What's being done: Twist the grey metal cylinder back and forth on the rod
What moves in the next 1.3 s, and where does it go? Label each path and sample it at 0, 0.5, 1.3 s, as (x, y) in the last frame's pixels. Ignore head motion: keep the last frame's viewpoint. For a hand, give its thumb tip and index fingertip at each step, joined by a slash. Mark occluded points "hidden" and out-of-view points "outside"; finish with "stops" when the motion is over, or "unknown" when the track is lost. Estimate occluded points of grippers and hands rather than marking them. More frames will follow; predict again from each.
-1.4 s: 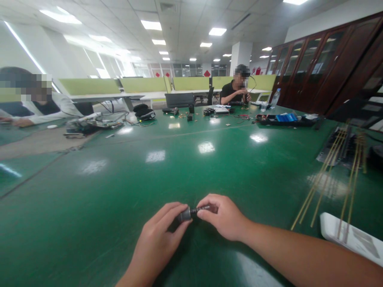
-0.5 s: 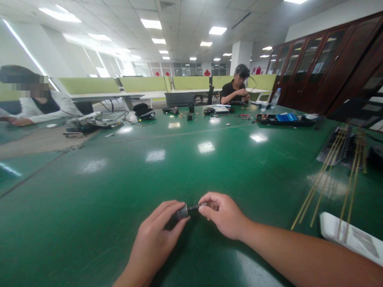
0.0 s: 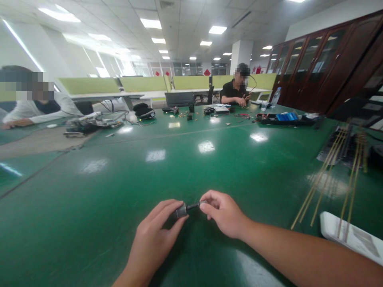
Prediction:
left hand: (184, 215)/(184, 205) (182, 214)/(182, 205) (179, 211)/(176, 201)
right hand: (201, 206)/(200, 206) (202, 205)/(201, 205) (206, 192)/(206, 204)

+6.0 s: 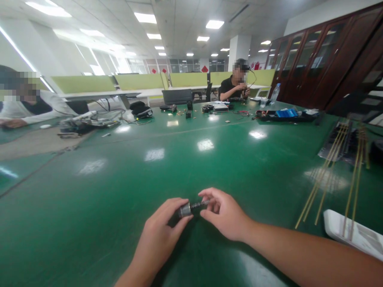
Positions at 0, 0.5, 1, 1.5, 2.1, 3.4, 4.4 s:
left hand: (188, 215)/(188, 204) (191, 219)/(194, 208) (191, 220)/(195, 208) (191, 220)/(193, 208) (188, 220)/(192, 208) (186, 218)/(189, 205) (184, 217)/(186, 205)
right hand: (202, 214)/(198, 199) (198, 216)/(196, 212) (199, 217)/(197, 213) (199, 216)/(197, 214) (199, 216)/(198, 213) (200, 212)/(201, 210) (201, 208)/(202, 207)

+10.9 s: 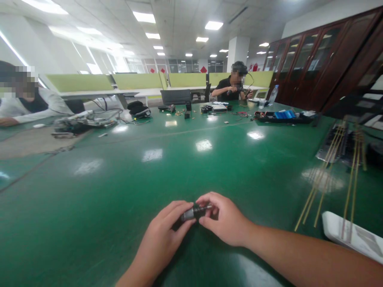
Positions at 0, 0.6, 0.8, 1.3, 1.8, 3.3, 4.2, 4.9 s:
right hand: (202, 222)/(196, 206) (200, 220)/(197, 209) (199, 219)/(197, 211) (199, 219)/(197, 214) (199, 219)/(197, 214) (200, 217)/(200, 216) (201, 213)/(202, 213) (202, 209)/(202, 211)

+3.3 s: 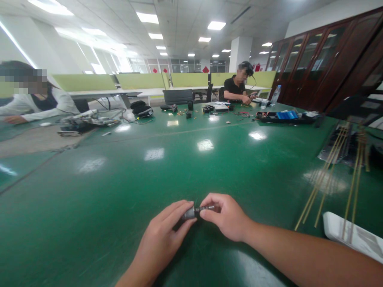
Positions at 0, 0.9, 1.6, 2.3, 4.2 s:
right hand: (201, 214)/(201, 213) (202, 210)/(203, 210) (202, 206)/(203, 208) (204, 201)/(206, 208) (212, 188)/(210, 205)

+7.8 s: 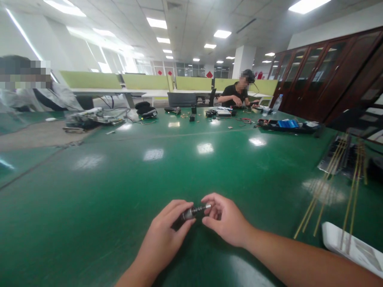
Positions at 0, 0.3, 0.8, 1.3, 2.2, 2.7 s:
grey metal cylinder with black rod: (189, 213) (192, 213) stops
right hand: (204, 222)/(201, 205) (203, 221)/(200, 208) (202, 218)/(199, 213) (201, 217)/(199, 214) stops

